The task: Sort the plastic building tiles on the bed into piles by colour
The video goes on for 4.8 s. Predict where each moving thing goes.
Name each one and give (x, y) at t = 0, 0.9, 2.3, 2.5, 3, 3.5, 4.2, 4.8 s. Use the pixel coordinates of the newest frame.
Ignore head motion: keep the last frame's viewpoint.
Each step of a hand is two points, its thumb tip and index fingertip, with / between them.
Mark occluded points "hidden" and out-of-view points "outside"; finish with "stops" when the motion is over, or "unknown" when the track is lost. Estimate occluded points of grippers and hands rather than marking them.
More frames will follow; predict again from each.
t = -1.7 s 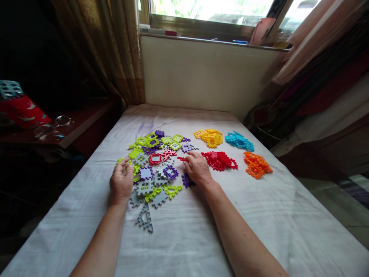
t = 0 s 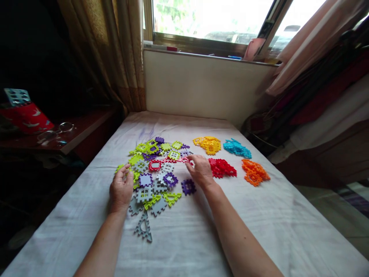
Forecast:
red openwork tile: (168, 161) (168, 161) (199, 159) hidden hidden hidden hidden hidden
red square tile with grey centre: (155, 165) (155, 165) (155, 165) (155, 165) (155, 165) (157, 161) (223, 172) (226, 180)
right hand: (187, 162)/(186, 159) (176, 165)/(172, 165) (205, 166)/(205, 166) (220, 173)/(221, 174) (185, 169)/(184, 167) (157, 167)/(158, 160) (217, 173)/(223, 166) (182, 151)/(186, 146)

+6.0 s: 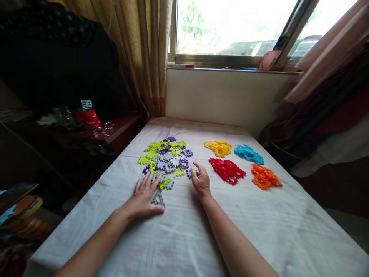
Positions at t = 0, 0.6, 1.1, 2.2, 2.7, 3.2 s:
grey triangular tile: (158, 199) (173, 183) hidden (179, 184) (179, 184) hidden
grey window tile: hidden hidden (173, 172) (213, 183) (213, 185) (214, 188)
solid grey square tile: hidden hidden hidden (164, 185) (166, 180) (182, 188)
left hand: (161, 206)/(161, 177) (165, 178)/(166, 171) (166, 183)/(167, 179) (166, 190)/(166, 178) (165, 186)/(164, 182) (176, 186)/(176, 189)
right hand: (192, 168)/(191, 162) (198, 187)/(193, 181) (173, 178)/(175, 168) (213, 188)/(214, 181) (216, 186)/(215, 181) (208, 187)/(204, 184)

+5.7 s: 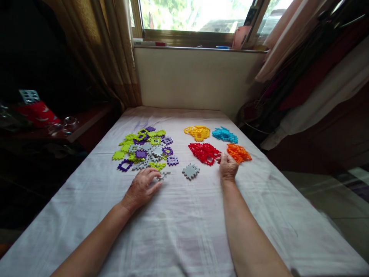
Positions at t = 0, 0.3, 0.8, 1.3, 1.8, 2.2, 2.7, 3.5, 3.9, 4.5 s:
purple square tile: (172, 160) (172, 160) (169, 161) (164, 167) (164, 167) (164, 167) (160, 168) (151, 170) (138, 170) hidden
grey triangular tile: (163, 175) (187, 171) (189, 171) hidden hidden hidden hidden hidden hidden hidden
grey openwork tile: hidden hidden hidden hidden hidden (137, 166) (180, 162) (186, 164) stops
left hand: (161, 181)/(161, 177) (186, 174)/(185, 170) (173, 176)/(175, 167) (139, 174)/(140, 175) (139, 170)/(137, 167) (134, 168)/(133, 169) (174, 164)/(174, 163) (152, 175)/(155, 172) (141, 176)/(141, 171) (137, 176)/(146, 171)

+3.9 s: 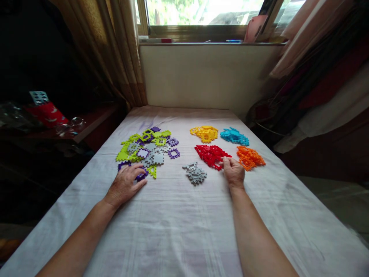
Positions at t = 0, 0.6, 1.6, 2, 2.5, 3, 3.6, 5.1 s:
purple square tile: (141, 174) hidden hidden hidden (132, 171) stops
solid grey square tile: (158, 158) (158, 158) (161, 159) (163, 161) (185, 173) (184, 173) (184, 173) hidden
grey openwork tile: hidden hidden hidden hidden (153, 162) (154, 163) (176, 166) (183, 171)
left hand: (145, 180)/(144, 175) (141, 179)/(150, 174) (158, 164)/(159, 158) (162, 166)/(162, 158) (182, 181)/(183, 169) (156, 167)/(153, 158) (175, 170)/(174, 160) (149, 164)/(147, 157)

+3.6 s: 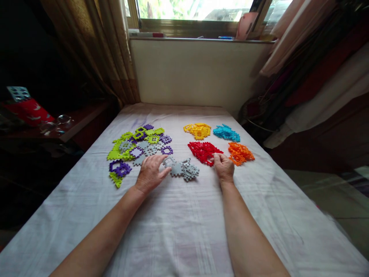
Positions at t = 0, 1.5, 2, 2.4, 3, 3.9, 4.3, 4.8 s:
grey openwork tile: (169, 162) (176, 168) hidden hidden hidden hidden hidden hidden
grey square tile: (139, 160) (141, 158) (142, 157) (142, 156) (171, 156) (178, 163) hidden hidden
grey lattice tile: hidden (150, 151) (150, 151) (150, 151) (150, 151) (151, 151) (153, 151) (171, 165)
left hand: (168, 167)/(167, 157) (142, 162)/(139, 155) (145, 160)/(141, 152) (145, 159)/(140, 150) (173, 159)/(174, 150) (153, 155)/(148, 150) (153, 156)/(151, 149) (174, 171)/(172, 162)

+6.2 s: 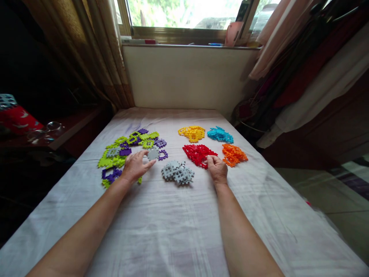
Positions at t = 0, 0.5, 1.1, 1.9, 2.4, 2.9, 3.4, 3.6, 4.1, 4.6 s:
solid grey square tile: (153, 155) (181, 169) (181, 169) hidden hidden hidden hidden hidden hidden hidden
grey openwork tile: (152, 151) (152, 151) (153, 151) (184, 170) (182, 168) hidden hidden hidden hidden hidden
lime green window tile: (148, 143) (148, 143) (148, 143) (148, 143) (149, 147) (150, 150) (150, 166) (150, 169) (149, 170) (146, 173)
left hand: (153, 160)/(149, 153) (179, 176)/(176, 164) (151, 157)/(152, 157) (184, 179)/(183, 178) (156, 153)/(156, 145) (150, 157)/(150, 153) (150, 166)/(148, 168) (150, 170)/(148, 171) (149, 172)/(150, 164) (143, 149)/(144, 145)
right hand: (208, 155)/(205, 160) (208, 155)/(205, 160) (208, 155)/(205, 159) (207, 156)/(204, 160) (210, 154)/(206, 158) (216, 153)/(211, 156) (215, 152)/(210, 157) (215, 152)/(210, 157) (218, 151)/(213, 154) (215, 151)/(210, 156)

